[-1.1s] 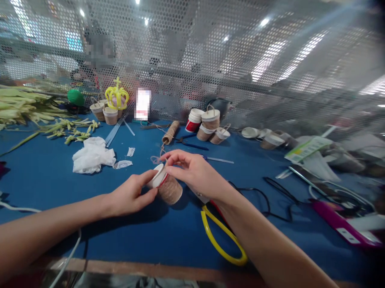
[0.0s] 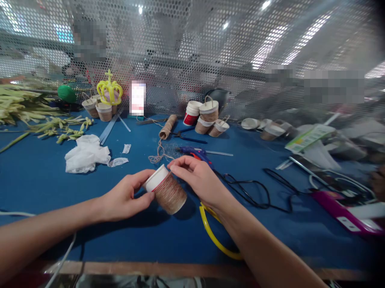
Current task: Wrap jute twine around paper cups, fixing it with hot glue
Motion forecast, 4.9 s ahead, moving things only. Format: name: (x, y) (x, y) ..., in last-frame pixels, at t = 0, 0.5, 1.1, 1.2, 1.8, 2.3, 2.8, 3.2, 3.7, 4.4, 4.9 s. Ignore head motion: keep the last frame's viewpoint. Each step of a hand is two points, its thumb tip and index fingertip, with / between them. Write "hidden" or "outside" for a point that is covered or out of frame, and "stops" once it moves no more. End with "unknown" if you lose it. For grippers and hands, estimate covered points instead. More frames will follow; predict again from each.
twine-wrapped paper cup: (167, 190) (169, 190) (168, 190) (165, 191) (161, 197) (160, 196) (157, 197) (166, 193) (173, 226) (170, 212) (165, 188)
jute twine strand: (168, 165) (168, 161) (166, 160) (166, 160) (164, 160) (163, 162) (163, 161) (162, 161) (165, 158) (136, 144) (137, 145)
left hand: (154, 192)/(166, 179) (152, 198)/(164, 185) (155, 202)/(162, 190) (158, 201)/(161, 192) (160, 196)/(160, 196) (160, 197)/(159, 197) (158, 197)/(161, 196) (160, 198)/(165, 197) (164, 234)/(172, 243) (166, 217)/(172, 219) (159, 193)/(167, 192)
right hand: (170, 166)/(171, 169) (172, 166)/(173, 171) (172, 165)/(173, 174) (171, 167)/(172, 175) (167, 177)/(165, 180) (165, 177)/(163, 181) (161, 183)/(159, 186) (168, 169)/(161, 171) (160, 127)/(154, 135) (166, 125)/(168, 135) (197, 160)/(198, 158)

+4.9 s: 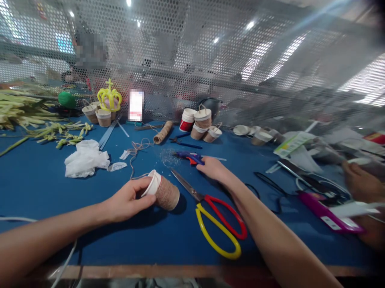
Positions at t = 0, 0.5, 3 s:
twine-wrapped paper cup: (163, 191) (163, 190) (160, 184)
blue hot glue gun: (194, 158) (203, 159) (201, 180)
left hand: (158, 196)/(165, 195) (159, 193)/(166, 191) (153, 187)/(160, 188)
right hand: (193, 164)/(194, 163) (192, 169)/(190, 173) (193, 189)/(197, 204)

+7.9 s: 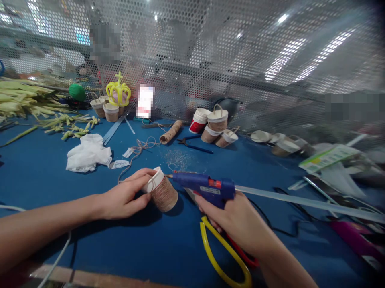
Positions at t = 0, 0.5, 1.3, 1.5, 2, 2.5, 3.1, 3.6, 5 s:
twine-wrapped paper cup: (162, 190) (161, 190) (161, 190) (163, 193) (161, 192) (161, 199) (162, 205) (162, 208) (159, 192)
blue hot glue gun: (208, 188) (207, 177) (198, 162) (201, 166) stops
jute twine strand: (139, 149) (139, 149) (139, 149) (139, 149) (159, 161) (173, 174) (169, 171) stops
left hand: (150, 194)/(156, 195) (150, 194)/(155, 194) (149, 195)/(155, 195) (151, 194)/(157, 192) (152, 193)/(157, 188) (152, 196)/(158, 195) (153, 203)/(163, 197) (150, 206)/(155, 205) (151, 189)/(151, 192)
right hand: (196, 193)/(207, 213) (195, 188)/(210, 204) (196, 159)/(199, 161) (148, 178)/(153, 170) (162, 157)/(161, 161) (178, 169)/(181, 173) (175, 174)/(177, 180) (171, 178)/(172, 183) (162, 186)/(156, 179)

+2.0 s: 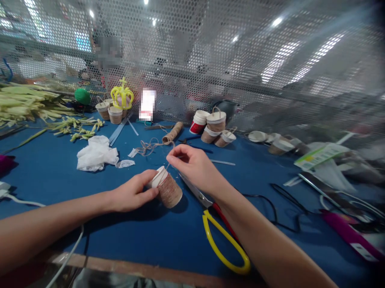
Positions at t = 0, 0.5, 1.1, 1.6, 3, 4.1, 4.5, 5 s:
twine-wrapped paper cup: (167, 188) (168, 194) (169, 199) (169, 201) (166, 187) stops
jute twine strand: (164, 160) (178, 172) (173, 169) stops
left hand: (159, 189)/(163, 185) (160, 191)/(165, 191) (161, 196)/(169, 192) (159, 199)/(163, 199) (159, 184)/(159, 187) (160, 187)/(171, 189) stops
right hand: (167, 156)/(167, 160) (183, 166)/(185, 169) (179, 171)/(181, 176) (176, 175)/(177, 179) (169, 182)/(162, 177) stops

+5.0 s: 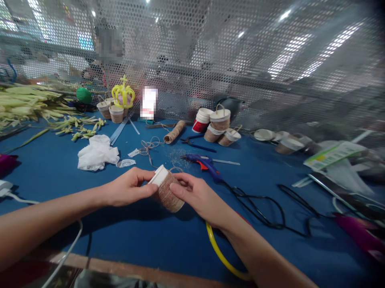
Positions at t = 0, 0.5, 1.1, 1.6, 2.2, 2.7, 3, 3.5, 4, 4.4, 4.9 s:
twine-wrapped paper cup: (168, 190) (166, 185) (168, 193) (168, 194) (169, 196) (170, 203) (170, 201) (169, 200) (177, 221) (181, 214) (173, 192)
jute twine strand: (174, 169) (151, 152) (154, 163) (156, 166) (160, 167) (163, 170) (163, 169) (163, 168) (156, 169) (154, 159) (152, 151)
left hand: (160, 187)/(172, 192) (166, 192)/(169, 186) (164, 200)/(164, 200) (165, 206)/(164, 208) (165, 206)/(163, 208) (170, 204)/(172, 204) (170, 197)/(170, 201) (167, 197)/(164, 203) (170, 220)/(169, 233) (174, 214)/(175, 227) (168, 192)/(168, 203)
right hand: (169, 184)/(164, 177) (160, 197)/(163, 170) (172, 177)/(170, 177) (172, 175)/(172, 178) (175, 174)/(174, 177) (176, 175)/(176, 170) (175, 174)/(174, 170) (176, 174)/(172, 169) (161, 164)/(152, 164) (158, 159)/(159, 165) (204, 166)/(208, 169)

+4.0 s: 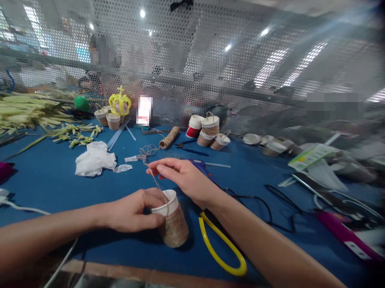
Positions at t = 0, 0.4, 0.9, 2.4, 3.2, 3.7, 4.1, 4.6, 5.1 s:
twine-wrapped paper cup: (171, 219) (174, 212) (167, 193) (163, 188) stops
blue hot glue gun: (199, 165) (199, 165) (196, 165) (204, 193) (205, 193) (207, 190) (207, 188) (205, 190) (207, 187)
jute twine strand: (152, 172) (150, 163) (148, 156) stops
left hand: (165, 219)/(164, 232) (168, 213)/(169, 225) (162, 193)/(164, 204) (159, 186)/(167, 186) (159, 192)/(166, 187) (159, 195)/(167, 190) stops
right hand: (156, 167)/(147, 167) (154, 163)/(155, 169) (197, 170)/(201, 172) (198, 204)/(192, 204) (200, 201)/(186, 204) (198, 199)/(191, 201) (196, 196)/(198, 210) (195, 197)/(200, 211) (195, 194)/(199, 203)

